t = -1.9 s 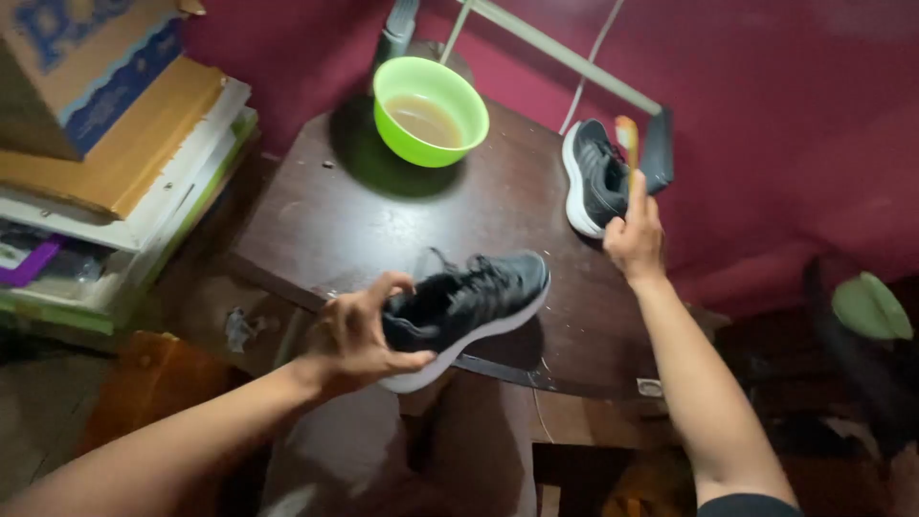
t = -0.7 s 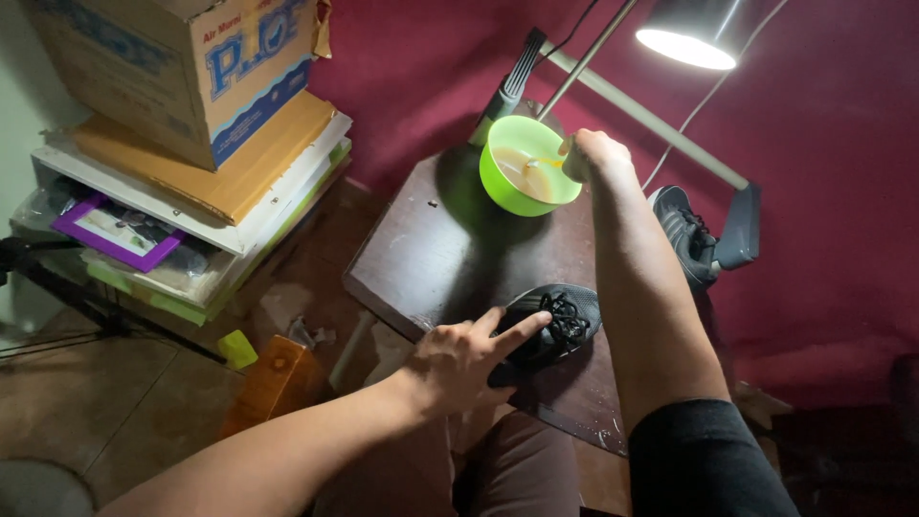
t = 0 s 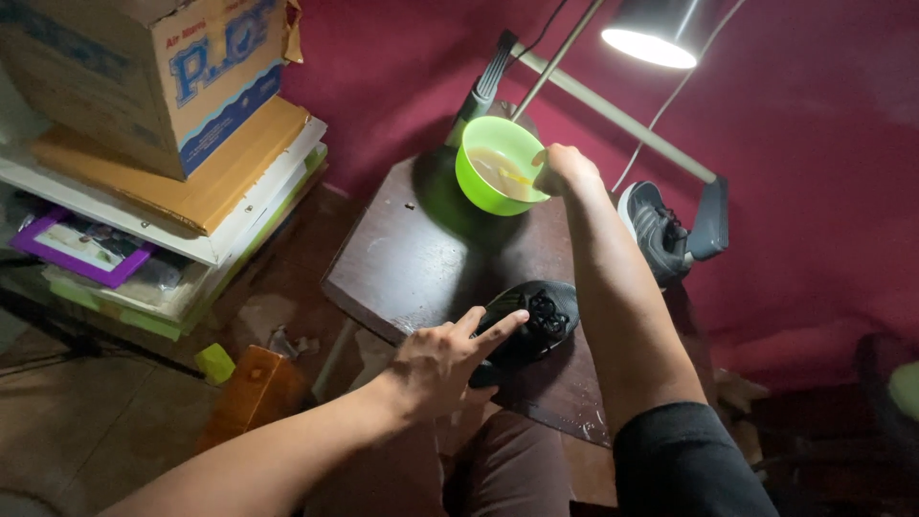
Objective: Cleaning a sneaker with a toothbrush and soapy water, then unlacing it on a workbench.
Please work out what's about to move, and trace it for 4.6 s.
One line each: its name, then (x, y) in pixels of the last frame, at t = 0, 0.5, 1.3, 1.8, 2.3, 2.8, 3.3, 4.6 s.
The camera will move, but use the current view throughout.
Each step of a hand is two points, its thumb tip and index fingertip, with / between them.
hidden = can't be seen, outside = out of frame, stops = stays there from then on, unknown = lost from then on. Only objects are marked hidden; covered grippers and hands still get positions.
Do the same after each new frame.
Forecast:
black sneaker with white sole: (526, 327) (530, 326) (537, 329) (537, 327) (534, 328) (541, 328) (536, 327) (538, 306)
yellow toothbrush: (523, 182) (536, 171) (551, 173) (531, 186) (552, 181) (554, 182) (549, 186) (721, 389)
black shoelace: (544, 316) (548, 314) (546, 315) (549, 316) (549, 316) (552, 314) (544, 314) (529, 267)
left hand: (490, 388)/(521, 312) (490, 391)/(521, 312) (489, 394)/(519, 313) (491, 391)/(522, 318) (493, 390)/(506, 326) (491, 384)/(538, 322) (490, 394)/(497, 353) (509, 346)/(473, 362)
right hand: (534, 187)/(545, 163) (554, 144)/(548, 138) (571, 197)/(605, 160) (556, 205)/(573, 177) (561, 213)/(562, 193) (568, 215)/(563, 196) (564, 214)/(559, 197) (714, 421)/(696, 402)

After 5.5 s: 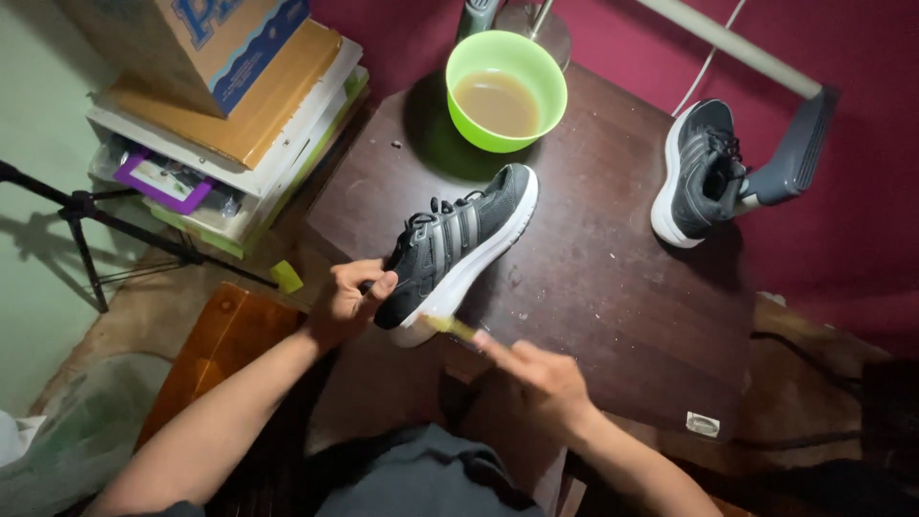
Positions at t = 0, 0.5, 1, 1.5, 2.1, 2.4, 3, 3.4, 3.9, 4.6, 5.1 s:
black sneaker with white sole: (457, 251) (455, 252) (457, 251) (454, 253) (450, 251) (451, 251) (455, 252) (444, 254) (470, 268) (500, 316) (505, 302)
yellow toothbrush: (462, 332) (511, 274) (553, 242) (564, 227) (575, 203) (583, 207) (569, 199) (447, 337) (532, 284) (571, 387) (573, 357)
black shoelace: (438, 213) (441, 211) (443, 209) (445, 208) (439, 207) (443, 207) (441, 208) (435, 210) (458, 226) (451, 279) (460, 265)
left hand: (393, 273)/(379, 305) (391, 274)/(381, 302) (391, 267)/(385, 291) (391, 267)/(387, 283) (384, 261)/(382, 276) (387, 265)/(385, 275) (389, 278)/(379, 264) (371, 330)/(371, 267) (408, 350)/(399, 294) (575, 292)/(581, 272) (590, 273)/(589, 274)
right hand: (514, 371)/(482, 342) (555, 331)/(531, 293) (585, 282)/(563, 263) (598, 267)/(570, 231) (604, 248)/(582, 211) (604, 258)/(592, 215) (596, 254)/(581, 210) (475, 400)/(465, 350) (555, 355)/(546, 309) (592, 438)/(592, 411) (592, 405)/(589, 374)

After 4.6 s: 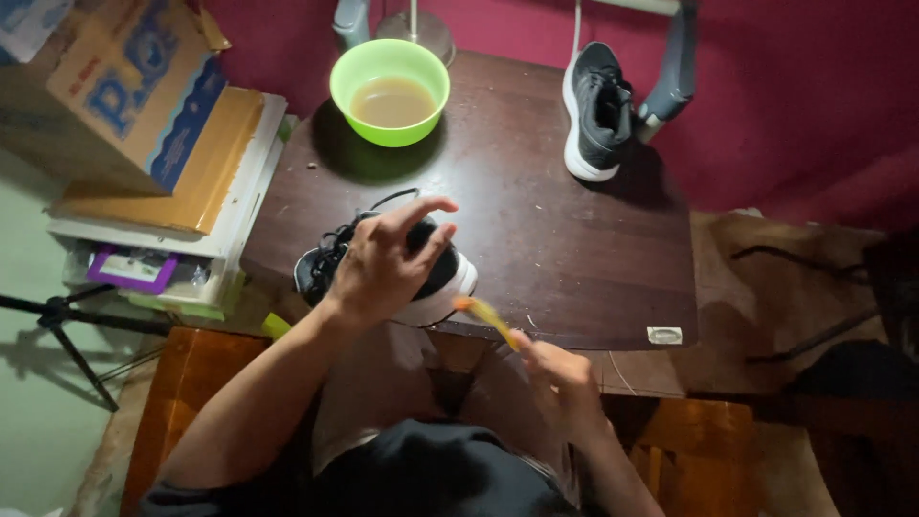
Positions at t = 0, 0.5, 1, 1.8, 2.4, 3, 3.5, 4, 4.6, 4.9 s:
black sneaker with white sole: (391, 269) (393, 256) (445, 264) (448, 283) (444, 284) stops
yellow toothbrush: (495, 322) (497, 297) (579, 264) (548, 240) (500, 297) (447, 339) (492, 298) (523, 257) (474, 307) (440, 336)
black shoelace: (333, 247) (340, 233) hidden hidden hidden (401, 278) (399, 283) (401, 272) stops
left hand: (450, 228)/(451, 210) (459, 208)/(462, 211) (515, 212)/(523, 200) (494, 218)/(502, 183) (489, 214)/(490, 182) (485, 212)/(481, 182) (486, 216)/(480, 182) (480, 216)/(476, 182) (482, 220)/(479, 183) (479, 212)/(477, 181)
right hand: (529, 362)/(516, 335) (529, 336)/(513, 307) (586, 315)/(585, 284) (581, 295)/(558, 253) (564, 345)/(525, 290) (503, 403)/(466, 350) (535, 366)/(507, 310) (561, 314)/(534, 274) (531, 367)/(488, 312) (510, 400)/(463, 346)

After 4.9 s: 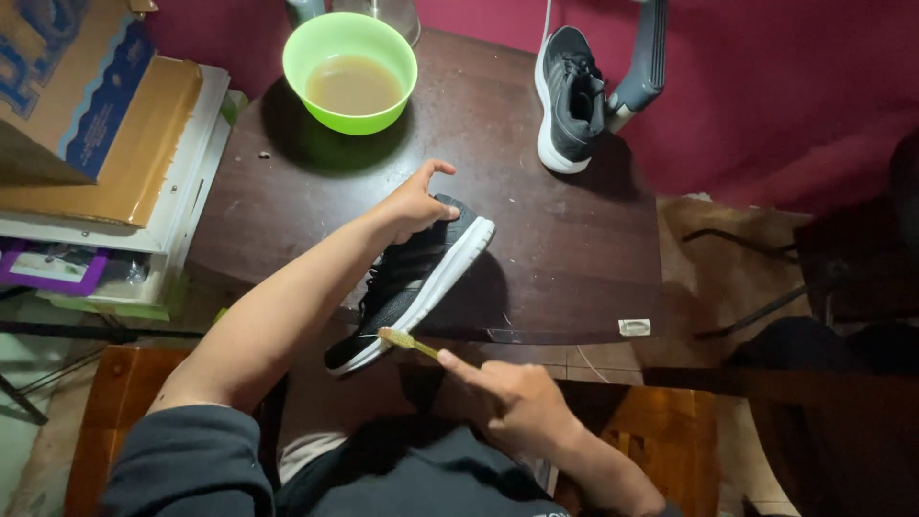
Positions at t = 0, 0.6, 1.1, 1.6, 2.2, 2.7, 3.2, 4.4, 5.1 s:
black sneaker with white sole: (414, 284) (412, 288) (413, 289) (459, 276) (490, 236) (409, 282) (339, 298) (334, 304) (341, 306)
yellow toothbrush: (419, 346) (536, 223) (551, 224) (590, 252) (563, 287) (497, 315) (456, 268) (468, 253) (447, 270)
black shoelace: (372, 279) (368, 285) (370, 282) (408, 249) (485, 180) (401, 227) (321, 251) (313, 263) (320, 260)
left hand: (455, 211)/(453, 178) (457, 219)/(448, 179) (458, 218)/(449, 176) (483, 234)/(497, 161) (473, 263)/(486, 168) (402, 319)/(357, 234) (260, 355)/(262, 288) (182, 290)/(194, 267) (238, 341)/(253, 321)
right hand: (493, 407)/(444, 356) (567, 269)/(549, 233) (577, 261)/(557, 229) (622, 315)/(609, 274) (601, 338)/(590, 304) (548, 372)/(523, 324) (498, 320)/(473, 282) (504, 309)/(483, 264) (504, 323)/(465, 280)

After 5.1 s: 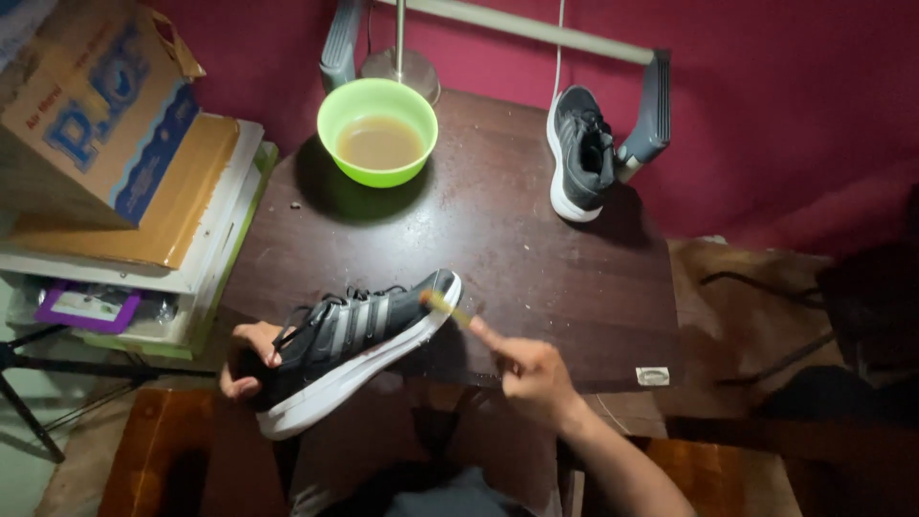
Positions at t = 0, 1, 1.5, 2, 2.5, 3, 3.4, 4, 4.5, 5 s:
black sneaker with white sole: (356, 349) (430, 382) (448, 398) (451, 409) (449, 404) (448, 397) (449, 310) (454, 269) stops
yellow toothbrush: (458, 314) (501, 317) (515, 311) (530, 317) (495, 343) (579, 281) (601, 296) (623, 287) (622, 303) (622, 303)
black shoelace: (337, 304) (441, 367) (483, 399) (490, 405) (489, 407) (480, 395) (456, 292) (461, 245) (466, 267) (451, 280)
left hand: (257, 383)/(272, 363) (427, 496)/(424, 498) outside outside outside outside (454, 399)/(457, 402) (431, 307)/(425, 284) (435, 369)/(443, 335) (375, 394)/(400, 358)
right hand: (514, 368)/(476, 325) (543, 373)/(515, 327) (554, 371)/(527, 324) (572, 378)/(541, 329) (549, 416)/(507, 354) (602, 331)/(589, 291) (605, 332)/(609, 327) (619, 310)/(627, 304) (480, 312)/(466, 310) (457, 350)/(445, 329)

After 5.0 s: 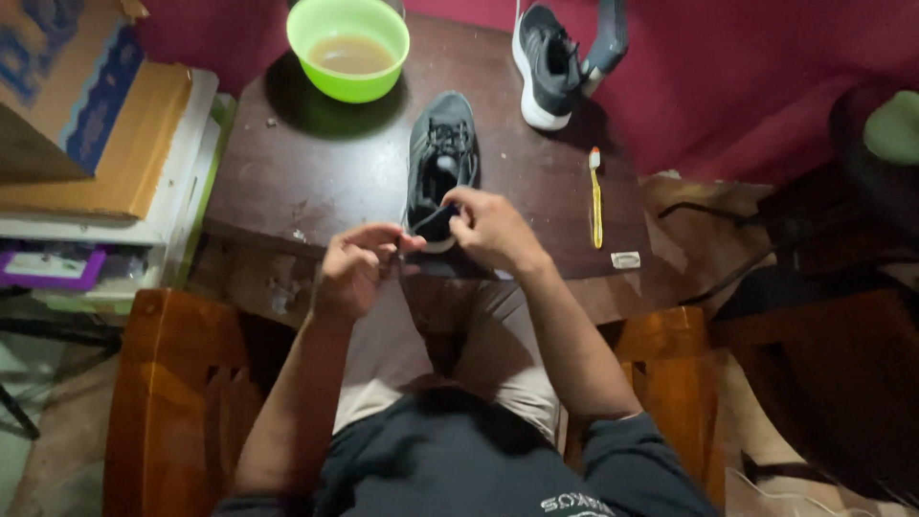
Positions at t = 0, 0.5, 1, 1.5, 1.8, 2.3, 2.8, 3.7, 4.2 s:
black shoelace: (445, 151) (444, 142) (446, 128) (444, 140) (442, 130) (446, 137) (444, 140) (451, 141) (456, 131)
left hand: (384, 263)/(403, 229) (356, 268)/(358, 247) (409, 128)/(420, 123) (416, 124)/(422, 129) (411, 139)/(422, 104) (436, 138)/(432, 136) (403, 126)/(407, 100) (352, 135)/(355, 132) (451, 143)/(446, 137)
right hand: (455, 223)/(441, 206) (556, 264)/(544, 252) (498, 151)/(483, 132) (475, 146)/(468, 147) (488, 152)/(465, 112) (456, 138)/(463, 144) (489, 131)/(478, 112) (517, 146)/(509, 147) (464, 143)/(463, 137)

